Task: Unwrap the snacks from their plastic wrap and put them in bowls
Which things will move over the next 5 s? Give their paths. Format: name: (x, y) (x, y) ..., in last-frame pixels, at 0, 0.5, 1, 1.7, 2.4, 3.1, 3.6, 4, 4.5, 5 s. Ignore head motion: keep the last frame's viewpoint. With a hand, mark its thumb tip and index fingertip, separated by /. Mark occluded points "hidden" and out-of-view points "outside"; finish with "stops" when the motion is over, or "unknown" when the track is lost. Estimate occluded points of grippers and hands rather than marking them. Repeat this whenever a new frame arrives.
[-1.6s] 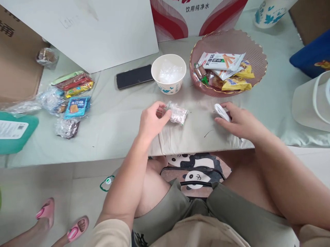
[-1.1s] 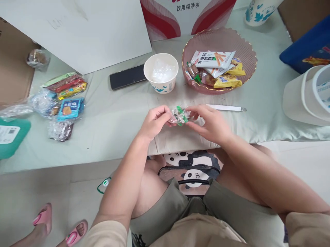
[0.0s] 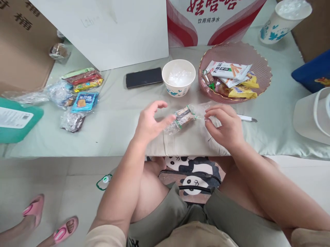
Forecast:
small green and brown snack packets: (184, 117) (183, 124) (177, 121) (192, 110) (191, 116) (224, 109) (256, 64) (217, 79) stops
clear plastic wrap: (187, 118) (187, 138) (177, 136) (183, 127) (169, 138) (183, 130) (182, 128) (183, 127) (191, 117) (192, 123)
left hand: (172, 115)/(168, 111) (175, 138)/(173, 136) (170, 112)/(172, 113) (174, 109)/(171, 111) (164, 137)/(177, 115) (165, 129)/(178, 108) (165, 129)/(176, 108) (173, 111)/(173, 119) (166, 94)/(170, 103) (172, 103)/(173, 112)
right hand: (207, 119)/(202, 121) (201, 137)/(200, 138) (184, 134)/(176, 128) (192, 117)/(189, 102) (187, 120)/(188, 113) (230, 105)/(219, 103) (249, 63)/(250, 60) (211, 116)/(215, 104) (227, 113)/(223, 103) (212, 116)/(215, 116)

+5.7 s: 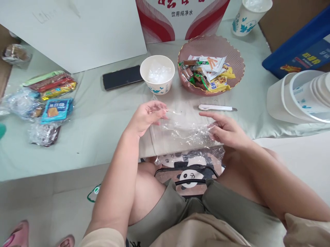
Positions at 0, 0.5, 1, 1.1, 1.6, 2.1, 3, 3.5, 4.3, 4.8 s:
clear plastic wrap: (187, 132) (180, 133) (173, 125) (173, 129) (178, 122) (183, 122) (178, 117) (185, 119) (187, 127) (185, 113)
left hand: (168, 108)/(165, 109) (154, 92)/(155, 101) (158, 94)/(158, 102) (160, 94)/(159, 103) (152, 93)/(153, 100) (164, 110)/(160, 108) (160, 116)/(160, 100) (164, 99)/(168, 97) (174, 116)/(175, 116) (175, 116)/(169, 98)
right hand: (208, 130)/(196, 115) (209, 119)/(199, 110) (186, 130)/(187, 119) (187, 124)/(184, 121) (210, 111)/(209, 101) (205, 108)/(206, 108) (212, 111)/(215, 101) (188, 117)/(190, 118) (196, 114)/(195, 115) (189, 118)/(198, 98)

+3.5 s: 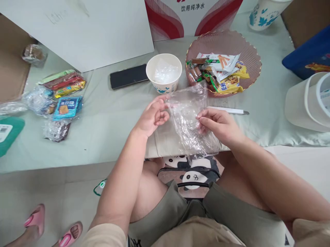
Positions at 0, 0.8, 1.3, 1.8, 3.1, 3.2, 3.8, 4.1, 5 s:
clear plastic wrap: (191, 122) (193, 131) (190, 116) (191, 122) (160, 74) (161, 74) (165, 73) stops
red and yellow snack sticks: (69, 86) (69, 86) (69, 86) (69, 86) (69, 86) (69, 86) (69, 86) (69, 86) (110, 82)
clear plastic wrap: (69, 86) (69, 86) (69, 86) (69, 86) (69, 86) (69, 86) (69, 86) (69, 86) (110, 83)
wrapped red and green snack bundle: (58, 78) (58, 78) (58, 78) (58, 78) (58, 78) (58, 78) (58, 78) (58, 78) (104, 97)
left hand: (168, 100)/(173, 98) (178, 119)/(180, 119) (180, 118)/(174, 99) (181, 119)/(182, 115) (145, 96)/(144, 95) (142, 96)/(142, 94) (93, 100)/(95, 111) (93, 103)/(94, 113) (84, 105)/(87, 117)
right hand: (194, 120)/(196, 121) (202, 117)/(201, 118) (194, 121)/(206, 100) (198, 117)/(197, 115) (166, 72)/(165, 69) (167, 75)/(163, 72) (87, 79)/(79, 77) (82, 96)/(54, 82) (108, 83)/(113, 89)

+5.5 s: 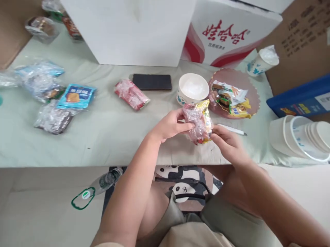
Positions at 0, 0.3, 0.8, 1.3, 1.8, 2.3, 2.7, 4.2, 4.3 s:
white utility knife: (230, 129) (224, 127) (248, 134) (217, 135) (244, 152) (243, 137) stops
red and yellow snack sticks: (198, 122) (194, 123) (198, 126) (196, 128) (195, 125) (196, 129) (204, 135) stops
clear plastic wrap: (197, 122) (194, 124) (198, 126) (196, 128) (195, 125) (195, 129) (203, 133) (204, 148) (206, 148)
left hand: (197, 127)/(196, 119) (202, 129)/(194, 109) (200, 117)/(195, 113) (200, 128)/(196, 117) (197, 123)/(192, 114) (189, 122)/(187, 122) (190, 122)/(188, 128) (184, 142)/(179, 143) (184, 140)/(179, 135)
right hand: (210, 133)/(205, 133) (231, 134)/(227, 126) (237, 129)/(239, 130) (213, 137)/(209, 127) (236, 153)/(233, 145) (231, 144)/(231, 134) (217, 138)/(209, 131) unknown

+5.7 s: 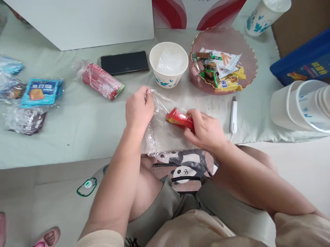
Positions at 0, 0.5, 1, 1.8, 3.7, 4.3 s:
red and yellow snack sticks: (180, 119) (181, 123) (239, 121) (228, 51) stops
clear plastic wrap: (173, 130) (169, 135) (174, 129) (175, 125) (197, 116) (205, 119)
left hand: (152, 92)/(154, 96) (150, 94)/(153, 98) (143, 93)/(147, 100) (155, 88)/(157, 100) (162, 94)/(157, 96) (156, 94)/(154, 101)
right hand: (187, 128)/(186, 118) (184, 130)/(187, 127) (216, 122)/(213, 119) (206, 123)/(215, 104) unknown

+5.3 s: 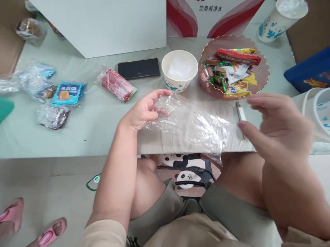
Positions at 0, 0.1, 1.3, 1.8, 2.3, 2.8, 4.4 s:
clear plastic wrap: (192, 125) (191, 132) (195, 130) (203, 122) (205, 124) (192, 120) (179, 75)
left hand: (158, 120)/(170, 98) (159, 123)/(172, 102) (179, 103)/(181, 111) (196, 123)/(192, 110) (191, 115)/(190, 114) (184, 118)/(189, 105) (180, 108)/(179, 113)

